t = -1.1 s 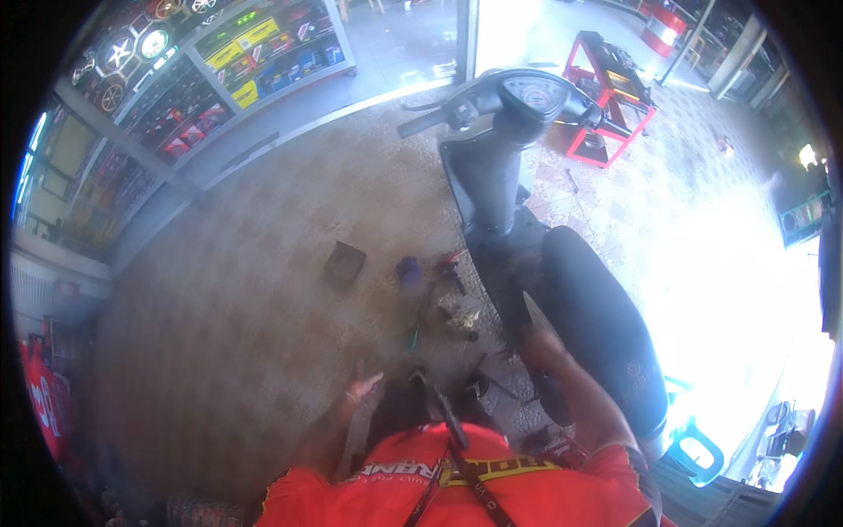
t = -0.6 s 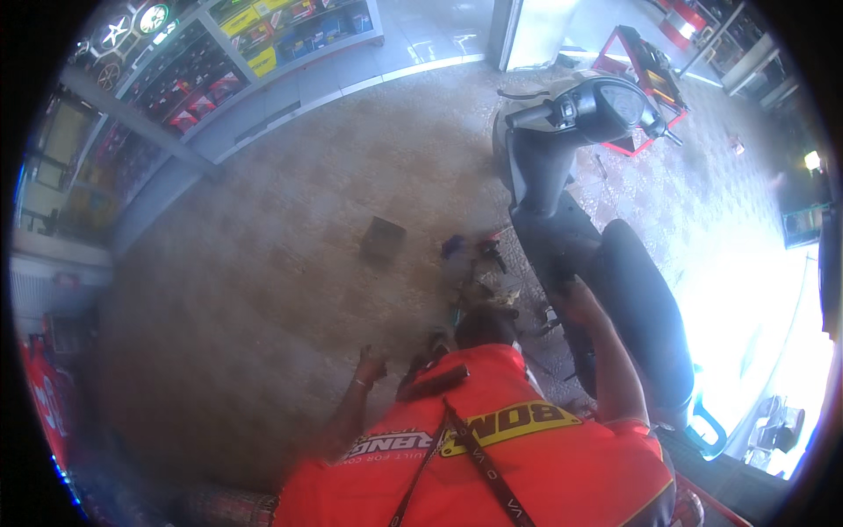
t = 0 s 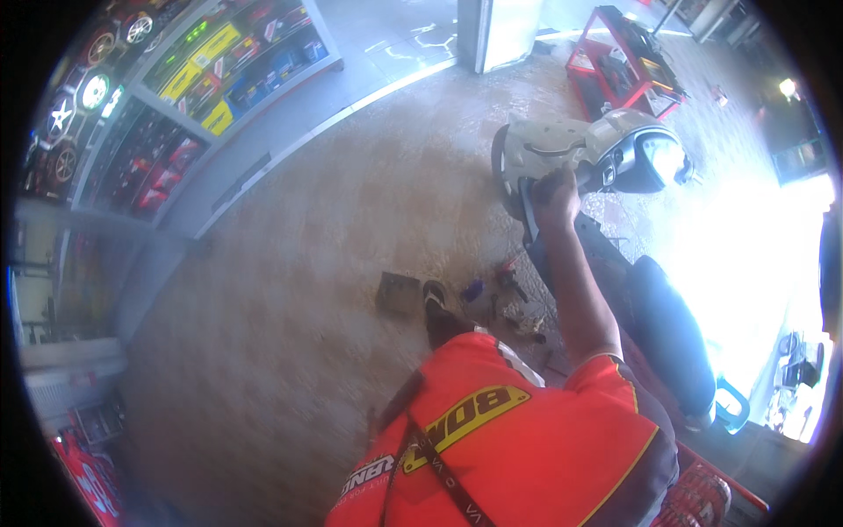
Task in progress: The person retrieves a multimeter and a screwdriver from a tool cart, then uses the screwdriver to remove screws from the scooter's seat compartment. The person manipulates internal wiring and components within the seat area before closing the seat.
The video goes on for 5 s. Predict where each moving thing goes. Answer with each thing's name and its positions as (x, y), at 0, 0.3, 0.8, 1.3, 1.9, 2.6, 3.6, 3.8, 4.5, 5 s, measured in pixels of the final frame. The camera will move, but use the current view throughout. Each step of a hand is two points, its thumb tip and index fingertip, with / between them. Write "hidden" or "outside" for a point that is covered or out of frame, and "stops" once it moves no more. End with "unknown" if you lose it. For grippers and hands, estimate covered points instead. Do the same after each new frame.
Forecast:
left hand: (386, 406)/(374, 396) (351, 324)/(337, 320) (368, 212)/(354, 197) (367, 154)/(362, 149) (419, 61)/(409, 58) (512, 38)/(515, 34) (596, 56)/(593, 52) (606, 60)/(608, 56) (604, 54)/(602, 56) (592, 54)/(588, 57)
right hand: (563, 163)/(554, 168) (565, 119)/(553, 123) (496, 186)/(486, 196) (394, 105)/(403, 104) (375, 17)/(362, 17) outside outside outside (629, 59)/(632, 68) (601, 107)/(598, 121)

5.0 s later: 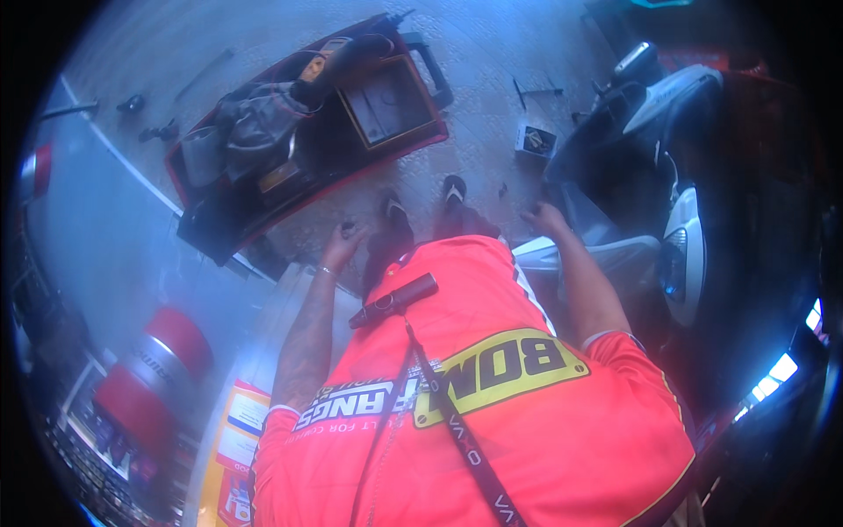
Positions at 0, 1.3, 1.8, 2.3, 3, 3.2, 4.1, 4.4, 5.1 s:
small bunch of keys: (503, 191) (502, 191) (551, 170) (583, 302) (558, 373) (544, 390) (647, 337) (667, 302) (676, 257)
left hand: (365, 230)/(354, 226) (422, 257)/(412, 246) (424, 255)/(410, 238) (426, 251)/(415, 218) (526, 316)/(532, 288) (546, 321)/(554, 294) (607, 307)/(602, 283) (599, 294)/(589, 274) (619, 286)/(601, 281)
right hand: (520, 215)/(532, 213) (495, 195)/(503, 197) (550, 177)/(546, 171) (576, 299)/(573, 289) (554, 371)/(548, 369) (540, 384)/(534, 383) (643, 334)/(640, 334) (664, 301)/(661, 299) (672, 252)/(670, 253)

